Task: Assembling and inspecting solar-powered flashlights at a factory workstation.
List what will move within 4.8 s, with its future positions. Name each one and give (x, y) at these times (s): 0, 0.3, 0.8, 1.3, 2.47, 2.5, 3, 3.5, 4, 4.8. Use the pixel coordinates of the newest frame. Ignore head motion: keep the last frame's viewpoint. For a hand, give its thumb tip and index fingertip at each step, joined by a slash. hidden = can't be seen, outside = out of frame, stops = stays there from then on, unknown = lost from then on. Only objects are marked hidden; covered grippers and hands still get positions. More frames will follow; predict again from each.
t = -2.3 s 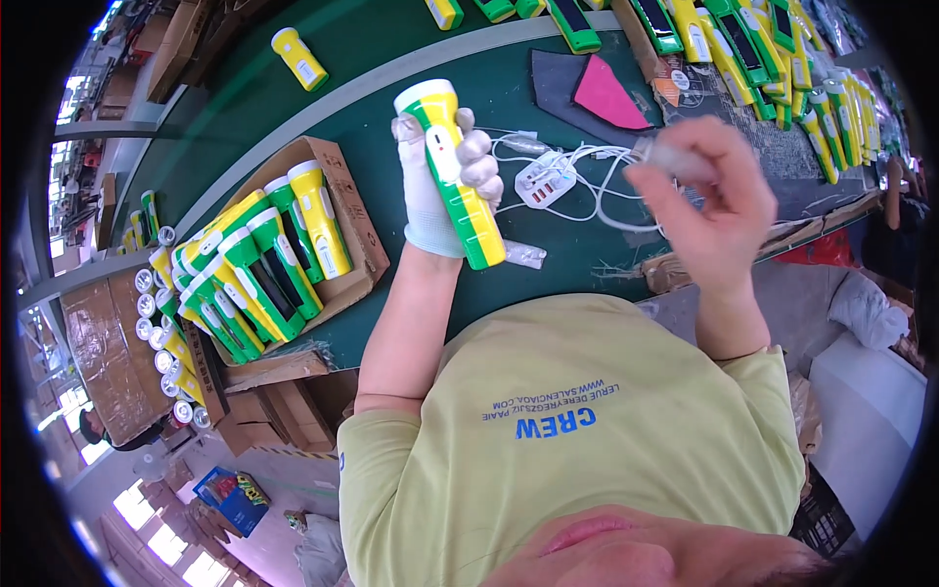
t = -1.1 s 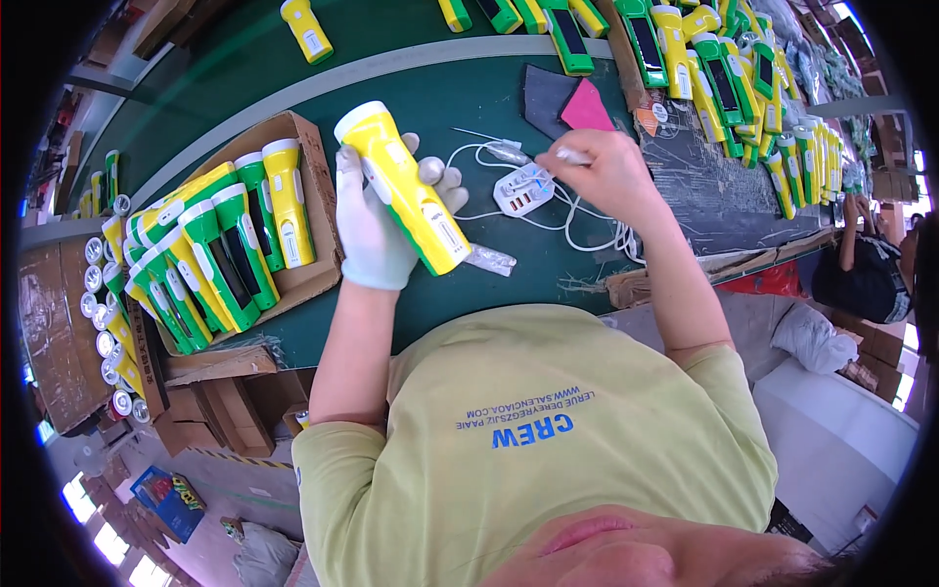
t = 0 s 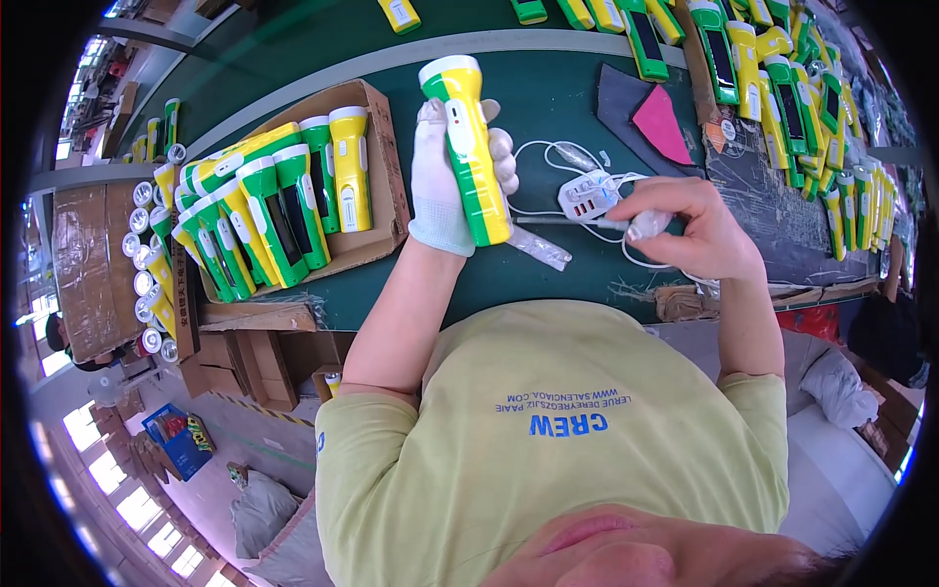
green and yellow solar flashlight: (467, 150) (454, 158) (450, 156) (487, 164) (522, 164) (527, 158) (593, 131) (842, 95) (847, 96) hidden
green and yellow solar flashlight: (398, 12) (398, 12) (398, 12) (398, 12) (398, 12) (398, 12) (398, 12) (398, 12) outside (721, 242)
white charging cable with plug: (648, 225) (625, 251) (617, 269) (612, 231) (569, 239) (568, 233) (758, 158) (841, 128) (747, 165) (660, 84)
thin green-handled screwdriver: (599, 223) (593, 234) (592, 227) (583, 238) (599, 134) stops
left hand: (425, 101)/(500, 112) (464, 120)/(464, 116) (463, 119)/(458, 100) (525, 162)/(515, 125) (454, 95)/(539, 119) (468, 96)/(543, 113) (557, 97)/(570, 86) (508, 32)/(516, 33) (458, 5)/outside (573, 181)/(621, 211)
right hand: (644, 242)/(619, 220) (639, 260)/(612, 234) (640, 257)/(617, 233) (604, 247)/(592, 243) (563, 241)/(562, 217) (558, 236)/(561, 205) (571, 229)/(592, 174) (824, 116)/(837, 131) (733, 169)/(739, 148) (631, 96)/(632, 91)

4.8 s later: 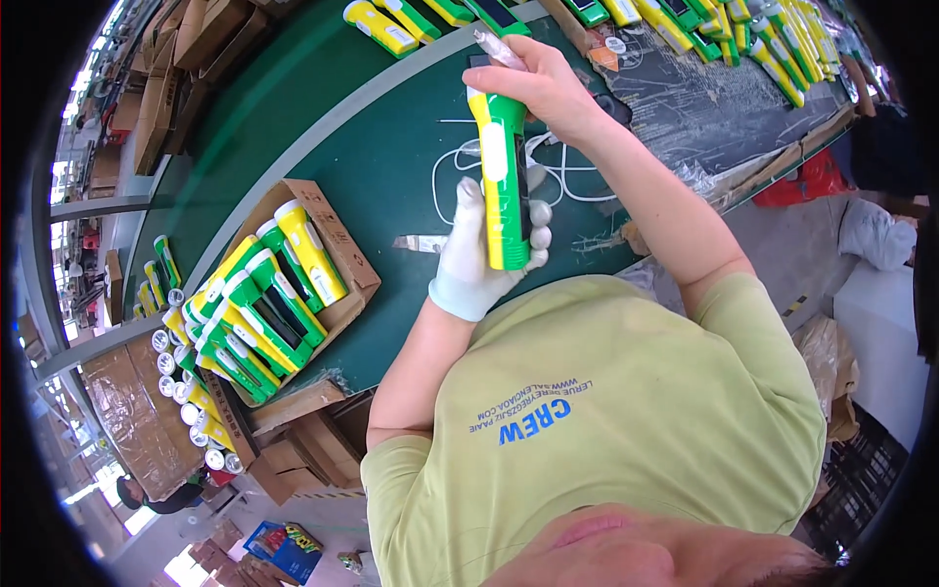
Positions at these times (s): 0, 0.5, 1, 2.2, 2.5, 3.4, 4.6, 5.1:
green and yellow solar flashlight: (502, 169) (499, 168) (485, 155) (447, 154) (435, 138) (461, 186) (478, 222) (502, 200)
white charging cable with plug: (499, 50) (491, 46) (491, 65) (503, 205) (505, 241) (479, 156) (510, 195) (513, 194)
left hand: (470, 179)/(532, 180) (462, 177)/(531, 183) (518, 198)/(488, 185) (415, 127)/(440, 124) (402, 109)/(425, 96) (433, 163)/(453, 142) (445, 197)/(468, 177) (554, 237)/(530, 182)
right hand: (474, 79)/(484, 71) (483, 69)/(483, 70) (471, 96)/(494, 84) (481, 176)/(459, 168) (504, 253)/(485, 254) (497, 151)/(486, 144) (533, 183)/(525, 171) (494, 220)/(495, 175)

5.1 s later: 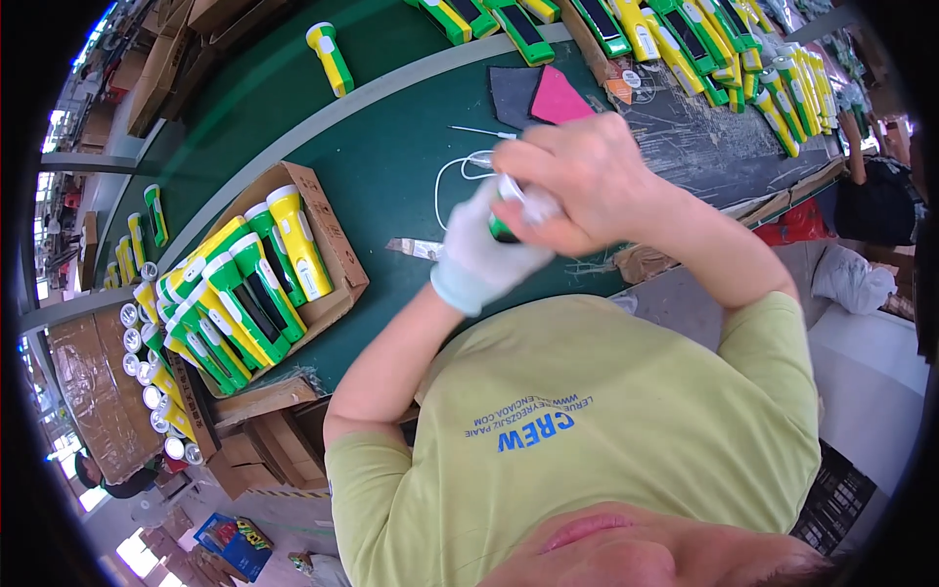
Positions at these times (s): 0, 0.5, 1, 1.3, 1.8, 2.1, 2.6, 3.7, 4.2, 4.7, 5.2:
green and yellow solar flashlight: (508, 210) (415, 199) (406, 195) (408, 197) (410, 197) (417, 192) (424, 188) (681, 40) outside outside hidden
green and yellow solar flashlight: (330, 59) (330, 59) (330, 59) (330, 59) (330, 59) (330, 59) (330, 59) (330, 59) (330, 59) (397, 9) (410, 12)
white charging cable with plug: (534, 203) (538, 134) (592, 196) (581, 212) (582, 220) (559, 229) (557, 206) (671, 125) (736, 13) outside (715, 68)
thin green-handled screwdriver: (503, 135) (515, 133) (562, 209) (547, 220) (547, 223) (529, 221) (532, 230) (517, 122) stops
left hand: (559, 251)/(542, 195) (391, 160)/(425, 165) (366, 157)/(416, 156) (366, 157)/(420, 155) (369, 157)/(422, 156) (384, 167)/(436, 168) (424, 182)/(452, 174) (486, 163)/(502, 124) (441, 68)/(438, 67) (427, 36)/(391, 14) (376, 39)/(407, 38)
right hand: (512, 226)/(518, 182) (537, 149)/(540, 130) (593, 216)/(565, 201) (586, 222)/(556, 208) (592, 221)/(559, 207) (575, 217)/(543, 206) (548, 220)/(545, 212) (679, 91)/(662, 78) (720, 3)/(736, 11) outside/(726, 5) (695, 64)/(697, 65)

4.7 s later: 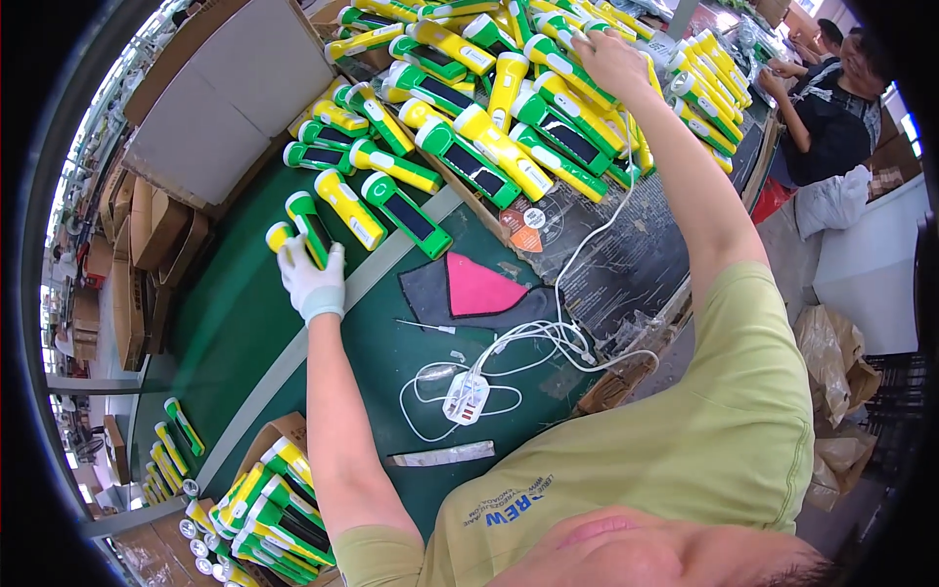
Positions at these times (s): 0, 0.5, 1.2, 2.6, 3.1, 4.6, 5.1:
green and yellow solar flashlight: (292, 255) (289, 313) (401, 582) (340, 533) (344, 556) (584, 54) hidden
green and yellow solar flashlight: hidden hidden hidden hidden hidden (276, 535) (269, 502)
white charging cable with plug: (590, 41) (603, 186) (442, 375) (432, 459) (414, 424) (611, 65) (503, 281)
left hand: (335, 249)/(296, 236) (288, 295)/(314, 280) (476, 434)/(430, 402) (358, 404)/(393, 378) (361, 436)/(398, 397) (272, 517)/(247, 521) (292, 496)/(258, 489)
right hand: (576, 47)/(594, 51) (579, 200)/(583, 192) (437, 409)/(430, 376) (445, 456)/(432, 457) (420, 423)/(408, 415) (587, 68)/(616, 52) (484, 291)/(483, 274)

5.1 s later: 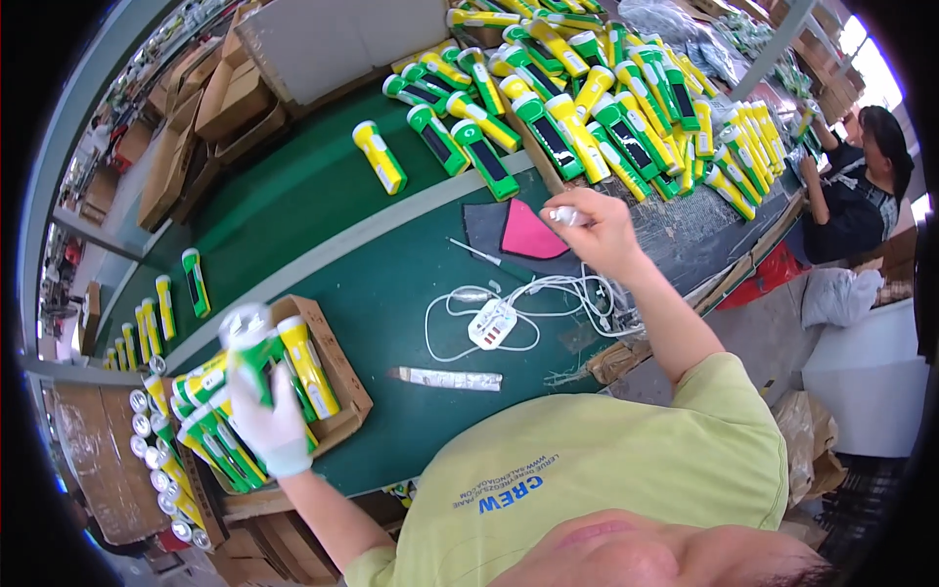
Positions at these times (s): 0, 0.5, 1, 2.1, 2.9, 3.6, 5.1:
green and yellow solar flashlight: (257, 364) (459, 347) (412, 304) (438, 286) (444, 328) (558, 163) hidden
green and yellow solar flashlight: (379, 157) (379, 157) (379, 157) (379, 157) (379, 157) (379, 157) (400, 152)
white charging cable with plug: (568, 216) (504, 284) (504, 256) (465, 391) (488, 304) (578, 254) (623, 171)
left hand: (285, 365)/(251, 347) (457, 326)/(480, 327) (394, 273)/(423, 271) (415, 257)/(446, 257) (455, 317)/(441, 292) (431, 318)/(446, 277) (413, 142)/(398, 145)
right hand: (550, 218)/(553, 205) (498, 332)/(469, 281) (514, 251)/(495, 251) (478, 382)/(465, 377) (479, 314)/(471, 308) (577, 256)/(573, 222) (603, 181)/(619, 170)

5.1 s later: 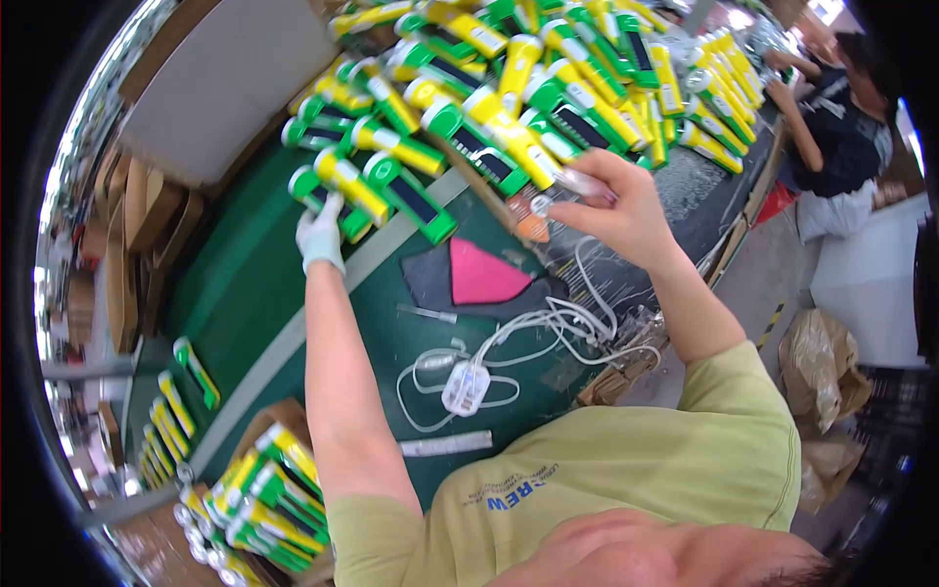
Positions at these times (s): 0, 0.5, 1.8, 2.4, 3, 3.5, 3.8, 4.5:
green and yellow solar flashlight: (329, 204) (434, 380) (377, 420) (395, 401) (417, 417) (419, 450) (392, 426) (568, 122)
white charging cable with plug: (582, 185) (516, 283) (468, 442) (473, 396) (451, 372) (452, 386) (528, 303) (594, 153)
left hand: (339, 188)/(327, 191) (390, 359)/(445, 354) (389, 391)/(386, 357) (341, 370)/(400, 336) (375, 379)/(422, 345) (385, 404)/(431, 372) (348, 408)/(382, 365) (392, 298)/(395, 275)
right hand: (559, 204)/(578, 184) (481, 326)/(463, 282) (472, 433)/(462, 439) (483, 398)/(476, 396) (455, 373)/(446, 364) (458, 385)/(448, 379) (503, 344)/(504, 306) (583, 164)/(607, 138)

